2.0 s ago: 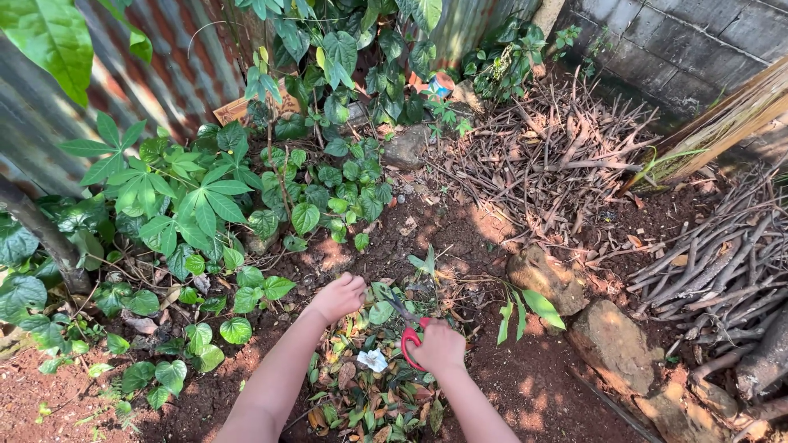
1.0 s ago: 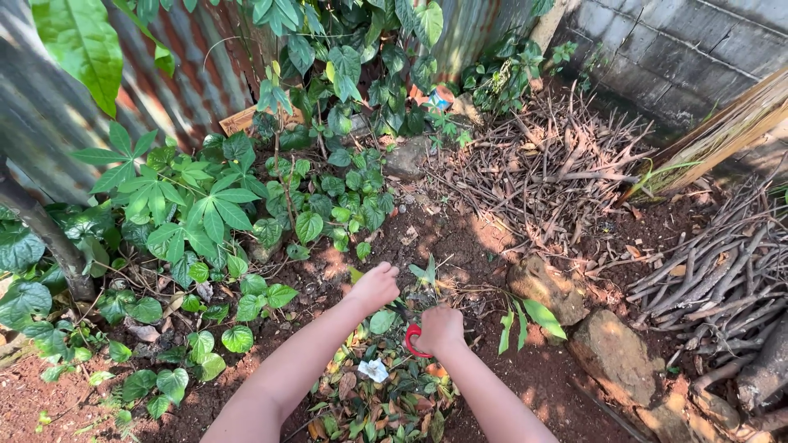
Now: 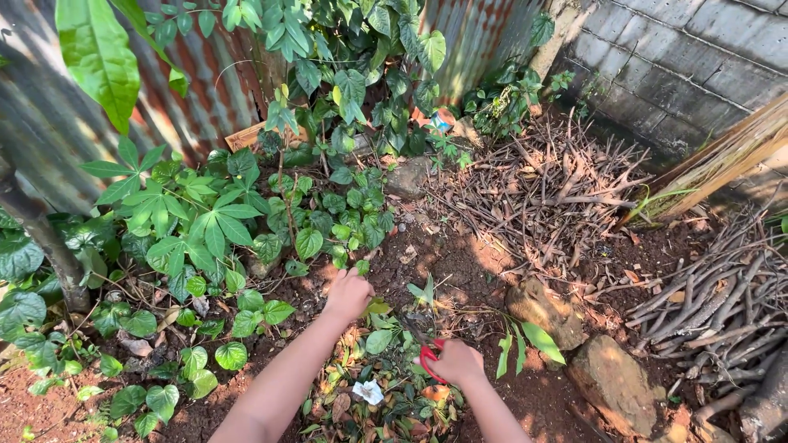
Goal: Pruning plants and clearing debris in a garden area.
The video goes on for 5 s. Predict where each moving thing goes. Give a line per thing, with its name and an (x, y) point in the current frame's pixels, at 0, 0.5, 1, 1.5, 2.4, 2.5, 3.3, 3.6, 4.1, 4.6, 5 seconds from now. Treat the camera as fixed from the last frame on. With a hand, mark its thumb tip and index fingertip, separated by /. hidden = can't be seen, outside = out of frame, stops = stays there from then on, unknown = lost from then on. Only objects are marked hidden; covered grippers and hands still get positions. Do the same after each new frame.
red-handled scissors: (426, 351) (421, 344) (421, 335) (429, 346) (416, 341) (417, 338) (423, 327) (423, 321) (425, 316) stops
yellow-green leaf: (378, 308) (382, 306) (387, 304) (378, 295) (379, 278) (378, 278) (384, 274) (385, 272) (382, 271) (383, 272) (393, 286)
left hand: (368, 299)/(373, 299) (386, 307)/(388, 310) (383, 300)/(388, 298) (373, 290)/(373, 287) (366, 270)/(359, 267) (366, 272)/(359, 268) (372, 267)/(367, 262) (375, 266)/(369, 261) (371, 267)/(365, 263) (371, 268)/(365, 265) (376, 280)/(372, 275)
right hand: (417, 356)/(444, 364) (411, 353)/(446, 344) (420, 350)/(445, 344) (415, 348)/(443, 362) (410, 329)/(415, 358) (412, 326)/(413, 356) (419, 346)/(452, 325) (418, 341)/(451, 323) (417, 338)/(450, 312) (423, 334)/(454, 311) (427, 329)/(453, 313)

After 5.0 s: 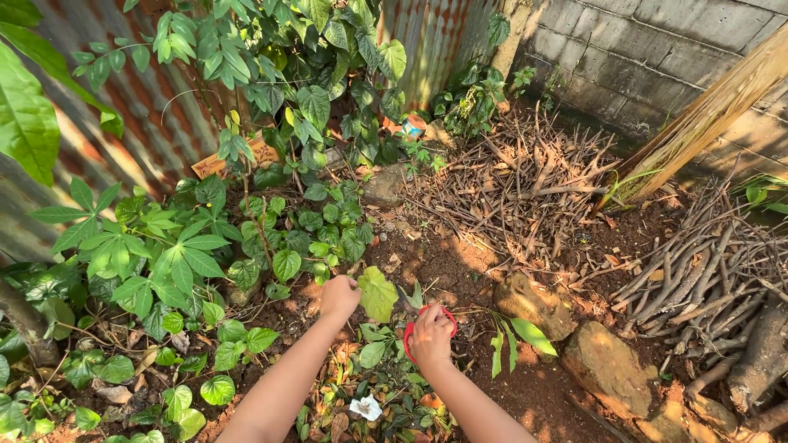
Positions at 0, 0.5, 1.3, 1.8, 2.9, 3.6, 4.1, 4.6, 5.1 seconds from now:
red-handled scissors: (415, 317) (420, 325) (396, 338) (401, 324) (415, 319) (420, 318) (415, 320) (417, 328) (424, 337)
yellow-green leaf: (377, 294) (361, 291) (376, 271) (377, 279) (374, 285) (388, 297) (384, 297) (382, 301) (376, 292)
left hand: (358, 291)/(355, 286) (354, 292)/(354, 290) (366, 288)/(364, 282) (379, 288)/(373, 287) (362, 294)/(362, 287) (372, 305)/(372, 300) (376, 312)/(373, 306) (368, 292)/(372, 290) (365, 293)/(364, 288)
right hand: (414, 334)/(439, 316) (435, 331)/(442, 326) (380, 350)/(427, 341) (402, 334)/(423, 330) (425, 322)/(436, 323) (420, 339)/(442, 307) (429, 320)/(435, 315) (416, 349)/(442, 312) (410, 355)/(443, 339)

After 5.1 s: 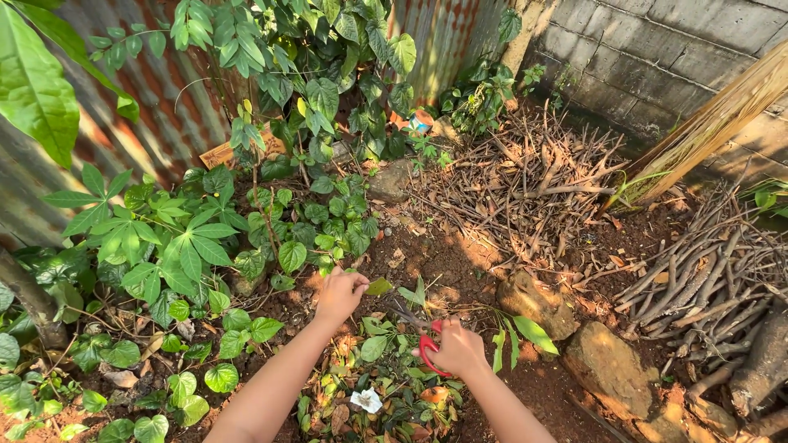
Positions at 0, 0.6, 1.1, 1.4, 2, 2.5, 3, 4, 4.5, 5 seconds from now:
yellow-green leaf: (378, 287) (385, 304) (374, 309) (389, 310) (399, 307) (388, 292) (396, 301) (392, 298) (381, 290) hidden
left hand: (367, 287)/(366, 282) (378, 295)/(380, 293) (367, 298)/(372, 298) (383, 307)/(390, 305) (389, 302)/(392, 300) (378, 293)/(381, 289) (386, 306)/(386, 300) (382, 298)/(386, 294) (366, 293)/(372, 292) (384, 304)/(384, 300)
right hand: (411, 350)/(445, 334) (427, 349)/(444, 338) (434, 348)/(453, 322) (423, 356)/(446, 320) (442, 350)/(451, 338) (418, 357)/(457, 327) (420, 339)/(451, 321) (418, 331)/(435, 312) (420, 345)/(453, 344) (416, 324)/(431, 337)

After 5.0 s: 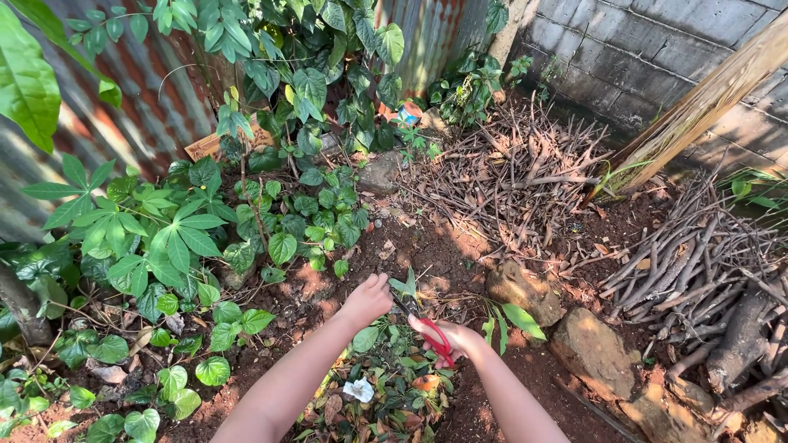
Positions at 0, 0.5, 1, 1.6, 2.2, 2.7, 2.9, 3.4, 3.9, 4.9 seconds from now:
red-handled scissors: (425, 330) (423, 331) (422, 337) (403, 340) (357, 340) (333, 318) (332, 296) (336, 284) (322, 292) (338, 293)
small dark green leaf: (272, 273) (272, 273) (272, 273) (272, 273) (272, 273) (272, 273) (272, 273) (272, 273) (279, 277) (293, 286)
left hand: (378, 299)/(377, 296) (380, 303)/(381, 299) (373, 306)/(372, 303) (347, 329)/(350, 319) (274, 371)/(278, 357) (267, 343)/(272, 331) (272, 319)/(275, 306) (294, 291)/(285, 290) (292, 295)/(285, 291) (298, 307)/(297, 311)
right hand: (410, 319)/(425, 332) (406, 319)/(426, 346) (403, 336)/(431, 347) (389, 349)/(423, 345) (345, 349)/(375, 347) (322, 326)/(347, 320) (324, 303)/(340, 295) (344, 281)/(345, 273) (326, 288)/(328, 280) (341, 289)/(343, 285)

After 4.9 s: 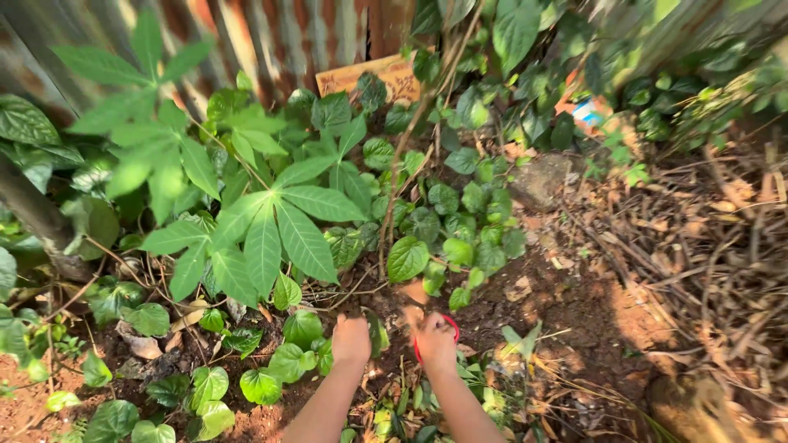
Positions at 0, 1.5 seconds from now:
red-handled scissors: (421, 330) outside
left hand: (365, 329)/(362, 332) (447, 429)/(453, 420)
right hand: (428, 326)/(432, 322) outside

